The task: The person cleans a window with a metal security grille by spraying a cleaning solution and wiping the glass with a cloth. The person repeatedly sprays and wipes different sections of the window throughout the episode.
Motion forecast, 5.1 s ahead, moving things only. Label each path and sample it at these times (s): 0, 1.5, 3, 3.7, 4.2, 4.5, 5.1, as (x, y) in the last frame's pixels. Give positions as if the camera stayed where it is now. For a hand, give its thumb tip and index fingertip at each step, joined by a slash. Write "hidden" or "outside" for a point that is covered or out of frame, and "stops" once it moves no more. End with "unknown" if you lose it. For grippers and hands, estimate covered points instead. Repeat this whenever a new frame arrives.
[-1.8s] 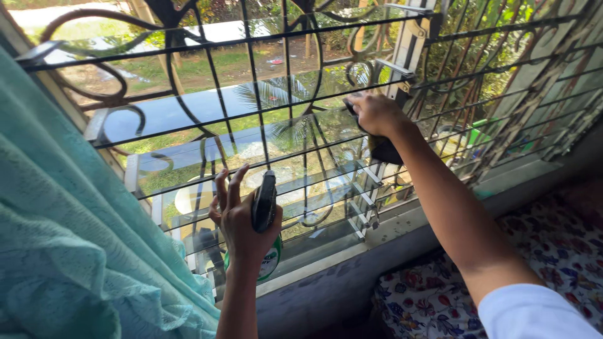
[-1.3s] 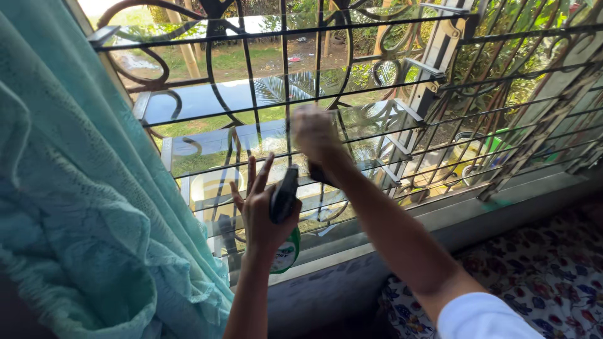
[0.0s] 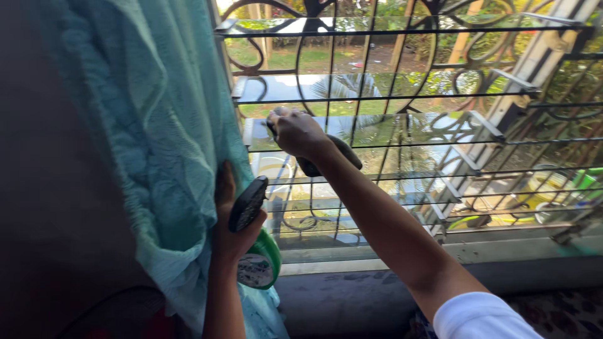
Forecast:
green spray bottle with black trigger: (254, 240) (254, 238) (260, 236) (283, 227) (301, 218) (305, 217) (326, 218)
dark cleaning cloth: (318, 155) (308, 171) (402, 164) (391, 167) (383, 169) (362, 166) (404, 168)
left hand: (261, 213)/(226, 167) (264, 205)/(255, 180) (267, 201)/(260, 201) (294, 196)/(285, 189) (315, 193)/(312, 182) (316, 189)/(310, 180) (337, 194)/(332, 182)
right hand: (279, 131)/(271, 123) (282, 147)/(260, 137) (380, 144)/(356, 140) (378, 141)/(352, 130) (366, 138)/(366, 138) (332, 137)/(319, 127) (389, 129)/(390, 126)

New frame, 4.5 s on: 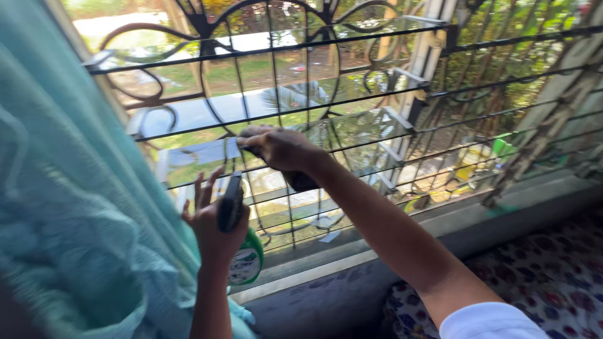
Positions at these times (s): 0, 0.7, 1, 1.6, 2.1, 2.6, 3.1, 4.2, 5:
green spray bottle with black trigger: (238, 237) (258, 234) (241, 247) (208, 264) (210, 263) (213, 265) (213, 263) (215, 267) (212, 272)
dark cleaning cloth: (292, 172) (337, 165) (273, 177) (242, 180) (252, 171) (237, 188) (219, 173) (266, 174) (272, 173)
left hand: (245, 206)/(238, 198) (265, 208)/(259, 197) (246, 218)/(239, 202) (209, 230)/(201, 211) (213, 228)/(210, 209) (217, 233)/(212, 214) (217, 233)/(214, 211) (215, 233)/(213, 216) (215, 240)/(210, 224)
right hand: (255, 149)/(240, 141) (315, 130)/(316, 127) (234, 159)/(218, 142) (189, 178)/(162, 176) (209, 156)/(189, 145) (192, 178)/(160, 177) (179, 168)/(146, 161) (222, 149)/(202, 148) (261, 148)/(261, 134)

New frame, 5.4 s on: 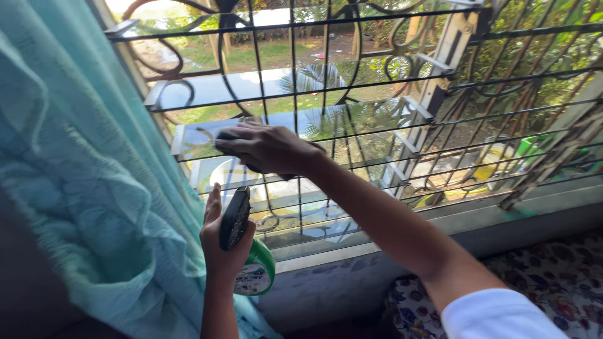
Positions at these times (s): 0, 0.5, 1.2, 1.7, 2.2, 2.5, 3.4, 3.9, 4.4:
green spray bottle with black trigger: (248, 252) (287, 245) (333, 226) (334, 242) (378, 234) (454, 246) (477, 259) (500, 272) (458, 231)
dark cleaning cloth: (264, 158) (401, 127) (411, 153) (460, 151) (467, 224) (491, 234) (527, 261) (537, 248) (503, 204)
left hand: (249, 222)/(244, 203) (289, 213)/(285, 197) (339, 194)/(337, 179) (339, 207)/(336, 192) (391, 204)/(388, 196) (476, 224)/(472, 217) (514, 236)/(509, 229) (536, 244)/(528, 227) (486, 191)/(471, 188)
right hand: (238, 160)/(218, 148) (394, 137)/(381, 114) (397, 132)/(381, 117) (460, 132)/(462, 113) (475, 187)/(469, 181) (506, 202)/(495, 197) (553, 224)/(544, 214) (563, 213)/(552, 205) (520, 158)/(514, 152)

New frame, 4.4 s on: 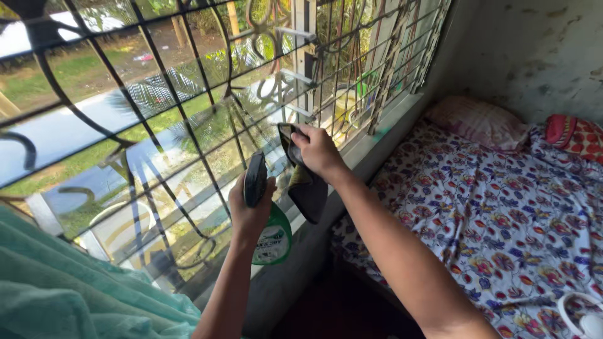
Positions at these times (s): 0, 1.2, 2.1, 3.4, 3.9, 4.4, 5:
green spray bottle with black trigger: (268, 222) (318, 140) (184, 301) (187, 292) (201, 278) (201, 282) (168, 307)
dark cleaning cloth: (301, 177) (336, 97) (175, 227) (244, 184) (241, 175) (211, 211) (214, 199)
left hand: (273, 180)/(264, 181) (325, 93)/(315, 91) (169, 276)/(151, 276) (176, 267)/(165, 263) (189, 258)/(180, 260) (190, 256)/(173, 249) (153, 282)/(136, 277)
right hand: (294, 137)/(292, 131) (338, 67)/(330, 69) (167, 236)/(164, 239) (232, 190)/(226, 182) (241, 182)/(229, 169) (218, 222)/(212, 224) (212, 205)/(197, 197)

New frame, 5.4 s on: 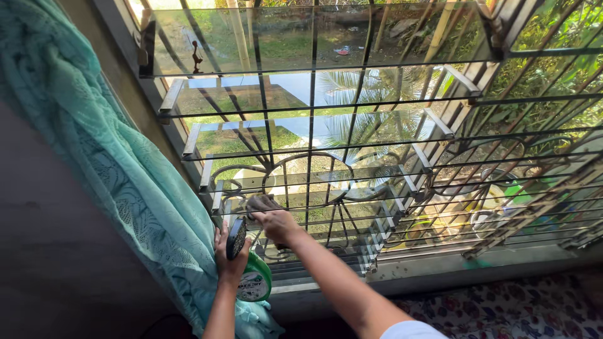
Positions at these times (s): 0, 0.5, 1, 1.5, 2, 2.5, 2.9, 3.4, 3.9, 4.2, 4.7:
green spray bottle with black trigger: (249, 269) (241, 271) (232, 274) (229, 279) (231, 285) (227, 289) (229, 289) (230, 286) (237, 284) (242, 279) (256, 258)
dark cleaning cloth: (266, 211) (299, 208) (236, 215) (239, 215) (259, 235) (250, 241) (243, 239) (329, 222) (371, 223) (347, 255) (366, 205)
left hand: (249, 240)/(225, 221) (238, 242)/(219, 226) (229, 244)/(221, 227) (229, 249)/(226, 229) (228, 256)/(222, 236) (226, 259)/(211, 235) (228, 260)/(211, 232) (234, 260)/(212, 233) (235, 259)/(212, 234) (242, 255)/(219, 235) (258, 240)/(257, 227)
right hand: (266, 220)/(253, 214) (296, 213)/(284, 198) (240, 224)/(217, 215) (238, 225)/(225, 219) (256, 233)/(230, 232) (255, 240)/(225, 246) (250, 242)/(227, 246) (345, 230)/(317, 218) (368, 229)/(360, 206) (346, 239)/(336, 223) (353, 191)/(351, 189)

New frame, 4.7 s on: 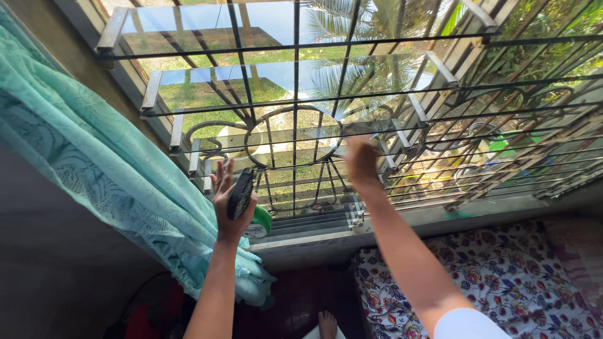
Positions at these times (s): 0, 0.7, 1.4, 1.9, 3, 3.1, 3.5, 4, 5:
green spray bottle with black trigger: (251, 212) (253, 217) (251, 217) (234, 224) (236, 224) (245, 221) (269, 220) (276, 218) (268, 198)
dark cleaning cloth: (362, 158) (381, 134) (383, 136) (314, 138) (245, 157) (274, 153) (384, 142) (303, 147) (370, 117)
left hand: (252, 194)/(251, 181) (255, 199)/(256, 185) (253, 199)/(255, 182) (236, 207)/(236, 188) (240, 206)/(241, 190) (251, 204)/(251, 191) (273, 201)/(275, 181) (281, 198)/(283, 181) (273, 174)/(274, 162)
right hand: (350, 143)/(348, 141) (376, 133)/(368, 118) (377, 123)/(377, 123) (306, 145)/(304, 128) (271, 167)/(236, 161) (299, 163)/(266, 157) (388, 155)/(375, 142) (320, 158)/(293, 150) (356, 110)/(349, 102)

